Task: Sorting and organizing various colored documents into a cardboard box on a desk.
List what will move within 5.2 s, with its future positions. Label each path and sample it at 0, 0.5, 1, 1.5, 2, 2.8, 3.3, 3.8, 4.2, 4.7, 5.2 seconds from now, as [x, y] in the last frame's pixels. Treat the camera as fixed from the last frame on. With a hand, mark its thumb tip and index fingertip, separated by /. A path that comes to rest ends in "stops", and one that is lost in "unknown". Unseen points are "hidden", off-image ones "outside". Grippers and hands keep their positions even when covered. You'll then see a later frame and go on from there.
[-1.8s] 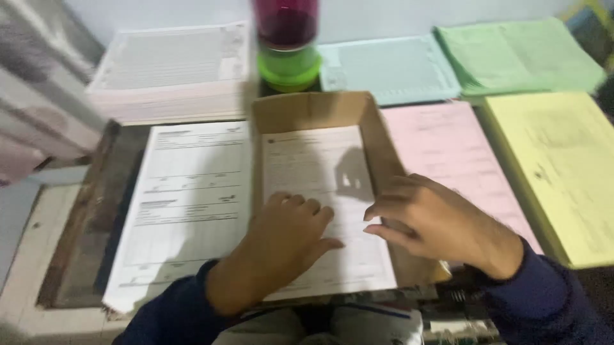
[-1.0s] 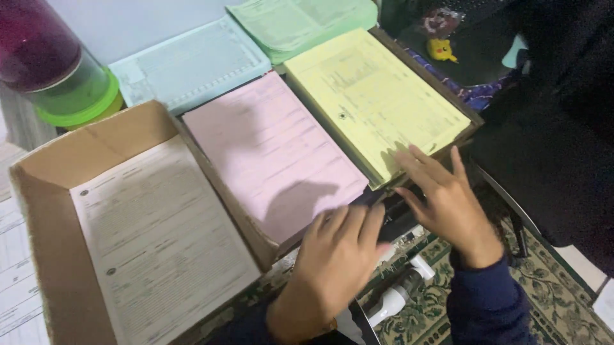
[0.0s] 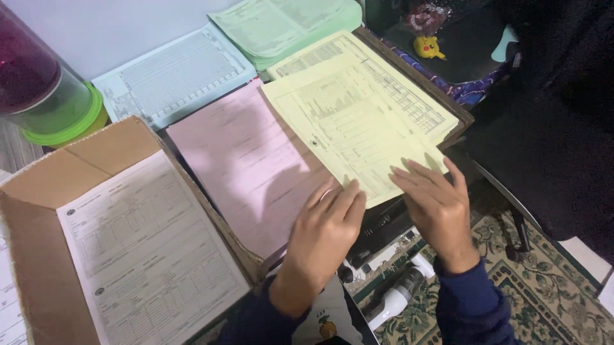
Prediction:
yellow form with round logo: [353, 127] [271, 174] [148, 234] [144, 254] [150, 246] [146, 250] [139, 260] [139, 260] [139, 260] [139, 260] hidden
pink form with lined sections: [248, 163] [248, 163] [248, 163] [248, 163] [248, 163] [248, 163] [248, 163] [261, 169] [270, 177] [172, 236] [135, 253]
left hand: [355, 205]/[364, 198] [226, 294]/[229, 275] outside outside outside/[148, 338] outside/[147, 336] outside/[176, 342] [272, 264]/[275, 258] [326, 248]/[313, 248] outside outside
right hand: [402, 186]/[390, 179] [332, 226]/[304, 230] [182, 332]/[159, 334] [201, 337]/[165, 342] outside/[163, 322] outside/[165, 318] [282, 301]/[260, 306] [309, 240]/[292, 234] [340, 251]/[340, 249] [221, 339]/[210, 342] [182, 335]/outside

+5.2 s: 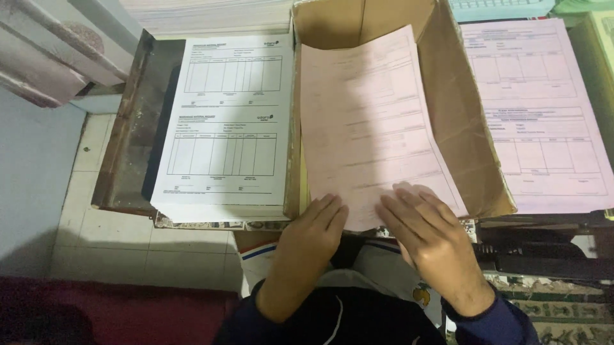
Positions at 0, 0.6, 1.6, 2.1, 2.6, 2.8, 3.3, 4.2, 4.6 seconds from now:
pink form with lined sections: [372, 127] [367, 125] [352, 127] [352, 127] [352, 127] [352, 127] hidden hidden hidden
white form with two tables: [230, 122] [230, 122] [230, 122] [230, 122] [231, 140] [247, 146] [375, 117] [378, 126] [369, 127]
left hand: [333, 223]/[344, 207] [334, 218]/[334, 186] [276, 213]/[275, 183] [214, 223]/[209, 196] [224, 221]/[213, 215] [238, 238]/[230, 228] [344, 223]/[356, 213] [349, 216]/[369, 184] [401, 230]/[415, 188]
right hand: [401, 218]/[376, 208] [373, 229]/[368, 199] [338, 224]/[335, 195] [249, 230]/[231, 205] [249, 183]/[217, 186] [252, 198]/[233, 190] [444, 206]/[438, 206] [426, 212]/[429, 193] [534, 238]/[532, 233]

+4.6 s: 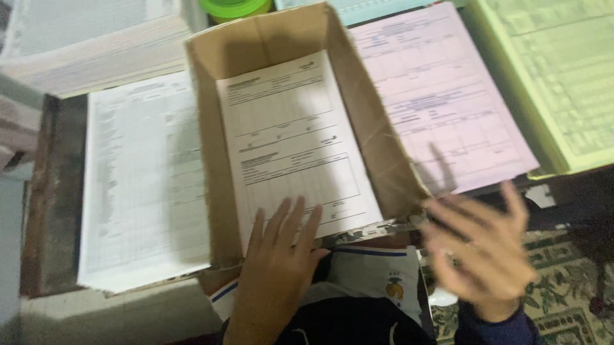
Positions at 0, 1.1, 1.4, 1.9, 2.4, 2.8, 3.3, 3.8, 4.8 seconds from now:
yellow form with dense grid: [561, 72] outside [609, 90] [593, 102] [524, 128] [389, 145] [294, 142] [287, 144] [297, 153]
left hand: [323, 251]/[321, 210] [562, 179]/[595, 167] [551, 175]/[572, 173] [541, 187]/[568, 182] [483, 202]/[505, 190] [340, 246]/[348, 229] [278, 256]/[271, 238] [275, 244]/[262, 235] [316, 250]/[313, 230]
right hand: [432, 235]/[428, 231] [585, 183]/[582, 180] outside outside [537, 211]/[550, 210] [446, 216]/[444, 224] [327, 232]/[324, 233] [326, 236]/[320, 223] [354, 238]/[352, 232]

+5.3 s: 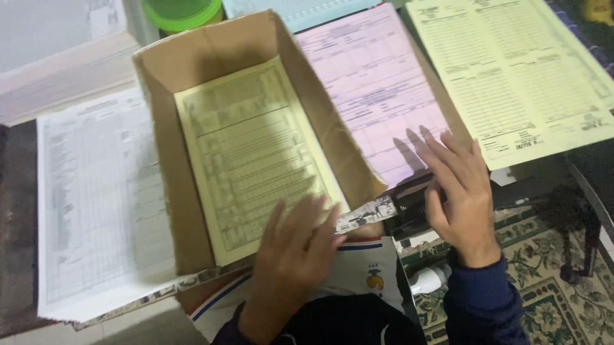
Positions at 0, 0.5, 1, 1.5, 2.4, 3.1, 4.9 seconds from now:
pink form with two tables: [376, 98] [376, 98] [383, 100] [392, 105] [264, 144] [245, 151] [241, 157]
left hand: [343, 235]/[336, 208] [411, 190]/[419, 163] [381, 182]/[383, 172] [407, 167]/[413, 176] [234, 260]/[240, 245] [246, 243]/[248, 220] unknown
right hand: [437, 187]/[423, 150] [426, 173]/[416, 144] [433, 167]/[428, 160] [448, 170]/[440, 157] [304, 230]/[294, 224] [281, 240]/[268, 217] [253, 226]/[249, 195]

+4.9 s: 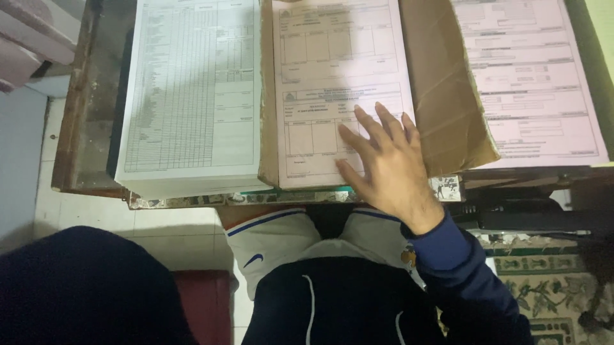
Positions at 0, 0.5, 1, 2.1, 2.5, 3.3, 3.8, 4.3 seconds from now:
right hand: [338, 162]/[342, 131] [343, 161]/[346, 131] [342, 159]/[344, 130] [344, 159]/[345, 131] [345, 159]/[347, 130] [337, 175]/[343, 137] [343, 173]/[349, 141] [222, 201]/[191, 162]

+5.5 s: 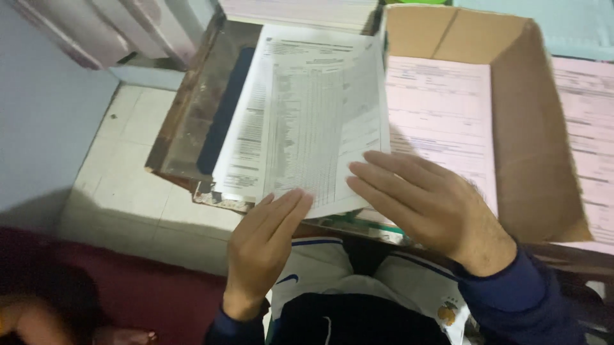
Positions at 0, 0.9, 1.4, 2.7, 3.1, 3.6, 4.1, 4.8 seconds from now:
white form with checklist grid: [324, 129] [449, 166] [443, 150] [433, 144] stops
left hand: [304, 212]/[308, 200] [431, 266]/[440, 253] [403, 209]/[420, 198] [399, 226]/[400, 200] [395, 224]/[408, 200] [524, 264]/[553, 253] outside outside
right hand: [369, 191]/[351, 176] [528, 278]/[528, 275] [527, 236]/[505, 225] [474, 241]/[491, 226] [525, 235]/[532, 224] outside outside outside

